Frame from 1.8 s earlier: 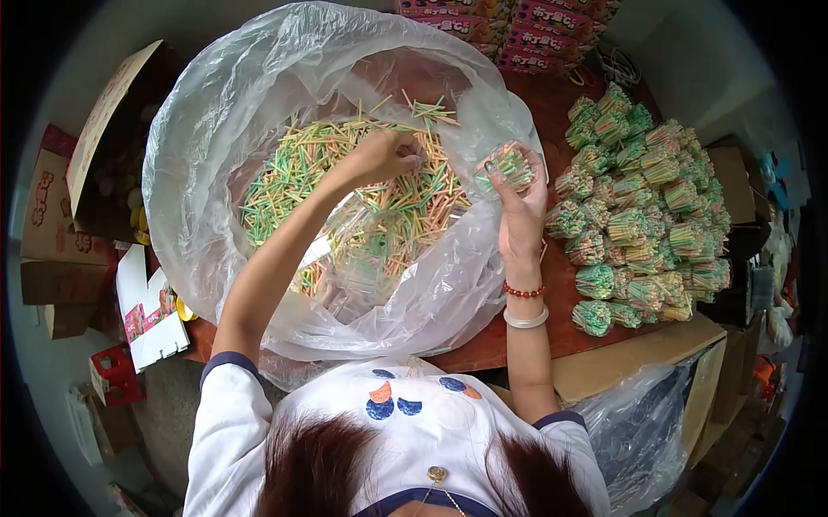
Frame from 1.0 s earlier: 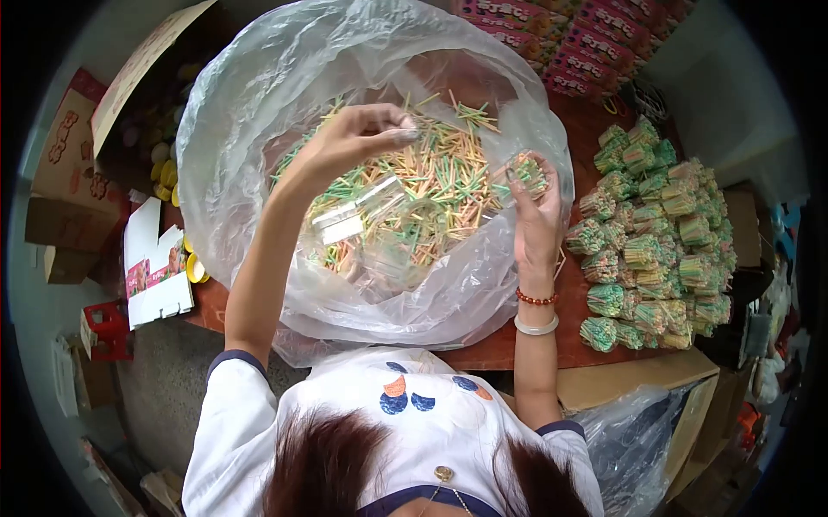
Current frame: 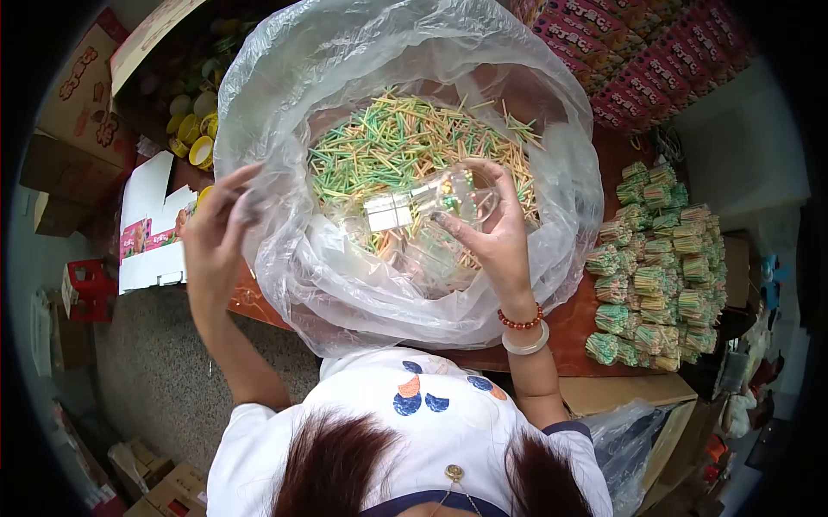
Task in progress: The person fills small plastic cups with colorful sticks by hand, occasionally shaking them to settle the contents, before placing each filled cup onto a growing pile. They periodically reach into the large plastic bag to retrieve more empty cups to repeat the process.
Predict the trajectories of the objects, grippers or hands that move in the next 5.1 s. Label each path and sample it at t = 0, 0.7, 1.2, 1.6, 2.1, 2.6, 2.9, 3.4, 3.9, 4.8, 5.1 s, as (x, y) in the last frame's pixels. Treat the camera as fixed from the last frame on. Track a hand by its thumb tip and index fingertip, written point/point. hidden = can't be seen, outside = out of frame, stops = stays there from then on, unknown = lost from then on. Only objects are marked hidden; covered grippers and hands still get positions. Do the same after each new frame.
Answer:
clear plastic cup: (466, 194) (569, 206) (540, 154) (498, 154) (508, 150) (555, 137) (570, 135) (571, 135) (517, 153) (499, 156) (506, 164)
handful of colorful sticks: hidden hidden (422, 107) (457, 99) (512, 128) hidden hidden hidden hidden hidden hidden
handful of colorful sticks: hidden hidden hidden hidden hidden hidden hidden hidden (455, 115) (512, 136) hidden
left hand: (248, 197)/(255, 166) (380, 154)/(432, 116) (429, 109)/(432, 103) (469, 80)/(478, 82) (540, 126)/(532, 113) (434, 170)/(474, 126) (437, 184)/(468, 131) (440, 175)/(459, 139) (467, 112)/(470, 120) (541, 103)/(552, 116) (526, 171)/(540, 150)
right hand: (439, 217)/(466, 165) (561, 208)/(584, 185) (528, 152)/(540, 137) (500, 156)/(502, 130) (481, 161)/(506, 125) (536, 153)/(554, 122) (558, 143)/(563, 111) (557, 145)/(575, 114) (500, 162)/(522, 136) (473, 163)/(503, 129) (489, 171)/(518, 150)

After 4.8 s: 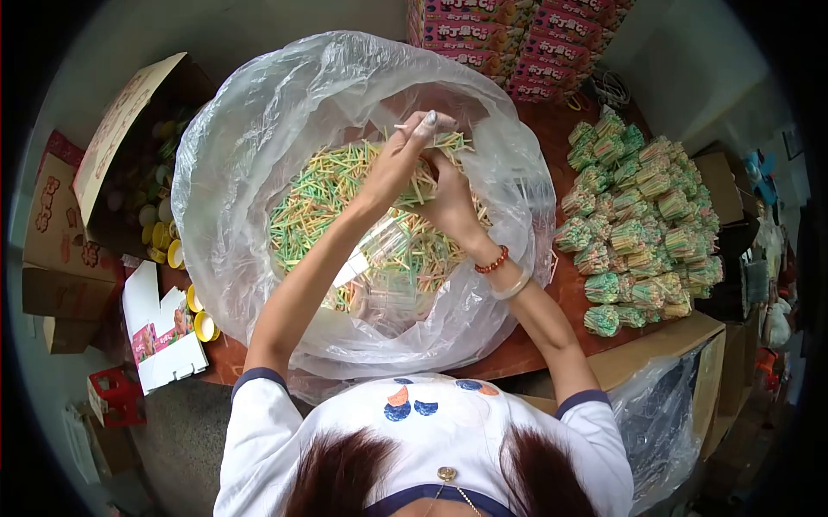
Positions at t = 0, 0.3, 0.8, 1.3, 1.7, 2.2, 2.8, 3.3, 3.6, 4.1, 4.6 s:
clear plastic cup: (420, 181) (430, 185) (436, 186) (444, 189) (460, 191) (485, 207) (583, 161) hidden hidden hidden hidden
clear plastic cup: (386, 240) (386, 240) (386, 240) (386, 240) (386, 240) hidden hidden (381, 235) (409, 193) (501, 193) (470, 177)
left hand: (428, 120)/(451, 124) (439, 190)/(448, 163) (420, 197)/(431, 168) (437, 211)/(454, 183) (391, 168)/(397, 146) (441, 200)/(471, 187) (515, 171)/(544, 144) (381, 255)/(380, 200) (395, 218)/(392, 153) (417, 200)/(461, 181) (386, 160)/(399, 162)
right hand: (398, 198)/(415, 154) (417, 198)/(438, 168) (412, 201)/(437, 160) (421, 199)/(458, 154) (434, 208)/(475, 163) (460, 221)/(503, 176) (569, 163)/(597, 147) (512, 157)/(529, 124) (413, 219)/(409, 158) (506, 195)/(505, 163) (460, 188)/(470, 154)

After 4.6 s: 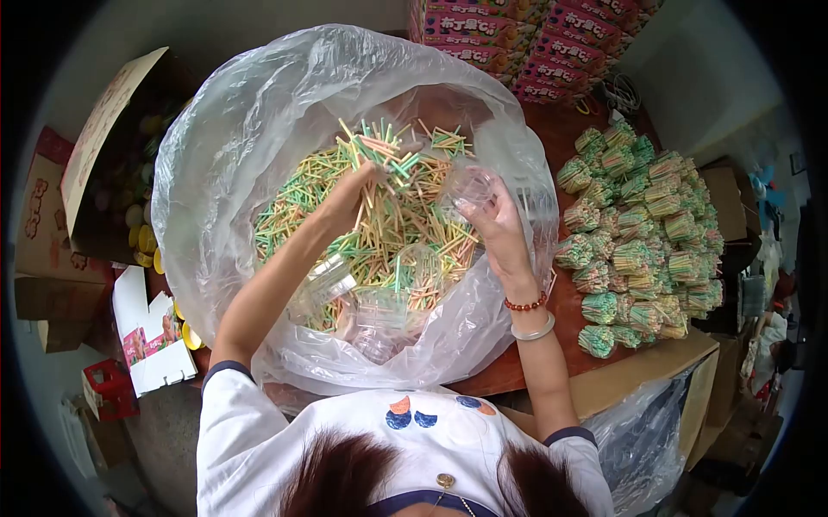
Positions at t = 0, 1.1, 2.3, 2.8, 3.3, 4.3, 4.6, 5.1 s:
clear plastic cup: (468, 190) (448, 175) (411, 199) (413, 183) (417, 188) (404, 200) (399, 212) (391, 209)
handful of colorful sticks: hidden hidden (387, 157) (403, 163) hidden hidden hidden hidden
left hand: (377, 169)/(392, 169) (354, 238)/(395, 171) (414, 168)/(420, 146) (437, 192)/(427, 118) (413, 155)/(424, 145) (380, 191)/(393, 171) (385, 205)/(405, 179) (373, 204)/(385, 176)
right hand: (457, 207)/(470, 167) (432, 197)/(455, 153) (391, 220)/(413, 159) (393, 205)/(409, 154) (392, 192)/(413, 152) (395, 217)/(413, 179) (382, 228)/(400, 173) (410, 197)/(406, 179)

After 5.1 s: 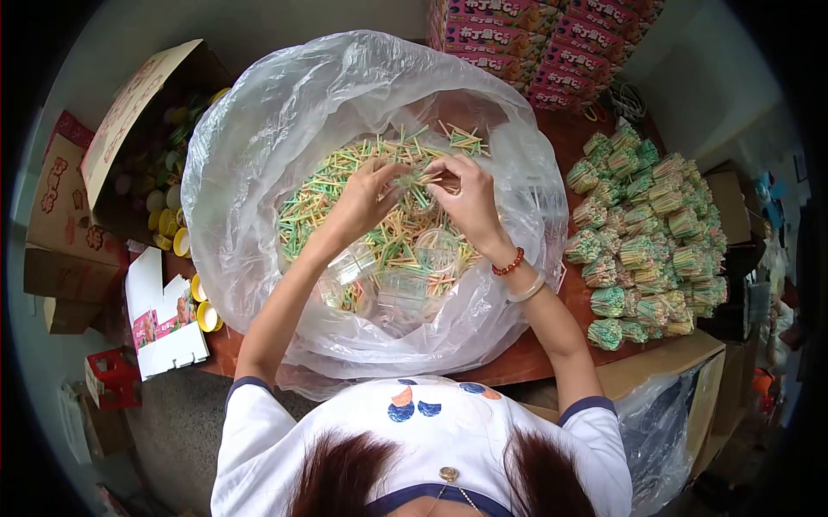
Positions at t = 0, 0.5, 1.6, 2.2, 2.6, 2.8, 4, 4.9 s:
clear plastic cup: (417, 191) (414, 191) (438, 185) (483, 193) (463, 188) (459, 187) (625, 180) hidden
clear plastic cup: (349, 266) (349, 266) (349, 266) (349, 266) (349, 266) (349, 266) (349, 266) (437, 206)
left hand: (398, 190)/(410, 165) (384, 170)/(388, 157) (415, 196)/(415, 167) (399, 208)/(399, 199) (198, 335)/(197, 336) (211, 342)/(206, 340) (350, 207)/(355, 189) (363, 238)/(366, 181)
right hand: (432, 185)/(430, 169) (430, 174)/(428, 166) (423, 201)/(441, 166) (464, 210)/(489, 175) (447, 203)/(467, 167) (445, 202)/(465, 163) (614, 184)/(638, 171) (424, 232)/(435, 172)

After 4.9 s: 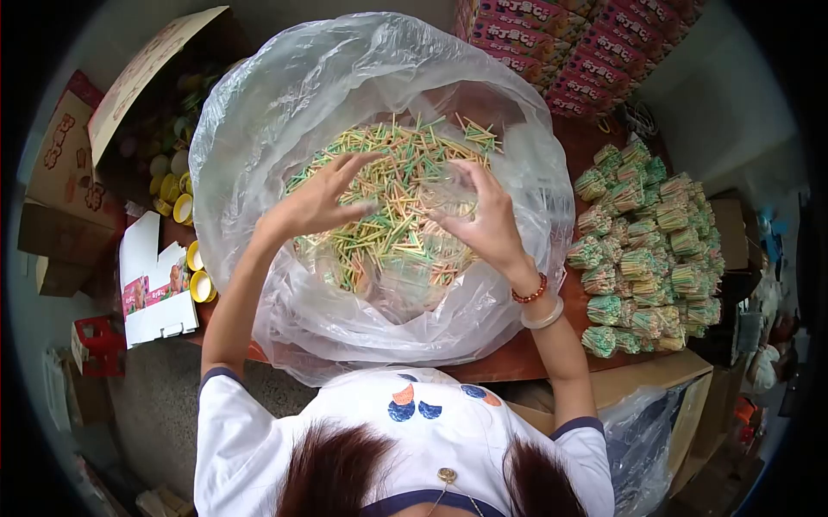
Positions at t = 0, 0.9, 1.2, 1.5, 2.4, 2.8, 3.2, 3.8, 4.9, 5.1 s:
clear plastic cup: (449, 194) (456, 177) (436, 167) (433, 171) (467, 173) (483, 165) (446, 180) (449, 168) (471, 172) (469, 164)
handful of colorful sticks: hidden (395, 151) (392, 105) (422, 134) hidden hidden hidden hidden hidden hidden
handful of colorful sticks: hidden hidden hidden hidden hidden (378, 134) (393, 125) hidden hidden hidden
left hand: (372, 217)/(381, 161) (388, 113)/(406, 121) (415, 91)/(417, 91) (443, 129)/(442, 133) (356, 177)/(395, 137) (387, 150)/(379, 139) (413, 116)/(422, 110) (429, 133)/(435, 117) (403, 139)/(404, 132) (404, 134)/(414, 138)
right hand: (435, 217)/(453, 159) (439, 190)/(465, 156) (419, 189)/(439, 140) (406, 194)/(437, 143) (454, 193)/(464, 154) (480, 155)/(474, 144) (428, 195)/(441, 158) (429, 187)/(448, 143) (469, 162)/(467, 150) (449, 181)/(461, 149)

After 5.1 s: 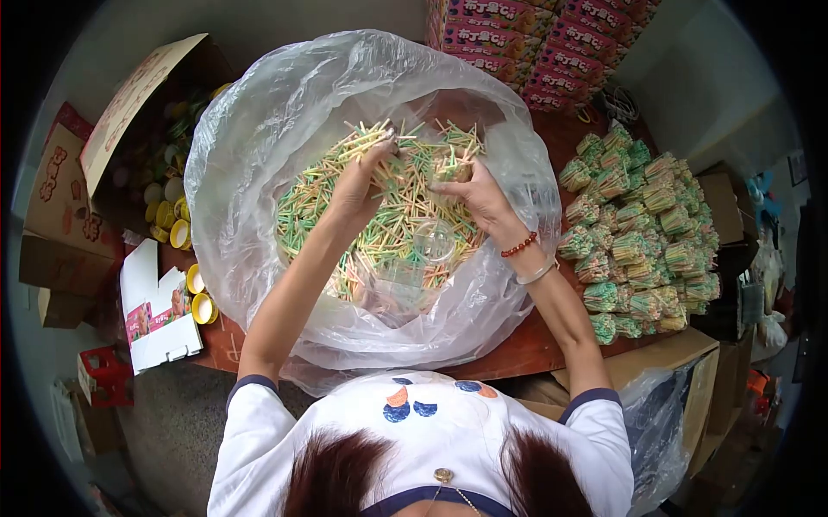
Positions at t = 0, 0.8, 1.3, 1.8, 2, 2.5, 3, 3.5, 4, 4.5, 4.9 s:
clear plastic cup: (452, 168) (435, 160) (429, 157) (432, 168) (434, 178) (429, 189) (439, 186) (446, 195) (570, 177) (617, 196) hidden
clear plastic cup: (435, 240) (435, 240) (435, 240) (435, 240) (435, 240) (435, 240) (435, 240) (434, 242) (434, 243) (434, 245) (521, 225)
handful of colorful sticks: (371, 147) (433, 133) hidden hidden hidden hidden hidden hidden hidden hidden hidden
left hand: (385, 144)/(396, 147) (455, 139)/(449, 112) (433, 102)/(445, 101) (410, 165)/(421, 139) (429, 199)/(446, 166) (426, 196)/(434, 171) (425, 194)/(442, 178) (441, 189)/(458, 139) (462, 151)/(482, 109) (423, 258)/(454, 221) (428, 217)/(433, 180)
right hand: (433, 186)/(442, 154) (413, 186)/(413, 147) (408, 170)/(415, 128) (412, 189)/(443, 141) (413, 188)/(447, 146) (412, 206)/(434, 162) (423, 199)/(439, 164) (420, 211)/(435, 169) (551, 183)/(576, 157) (601, 191)/(638, 178) (497, 231)/(522, 204)

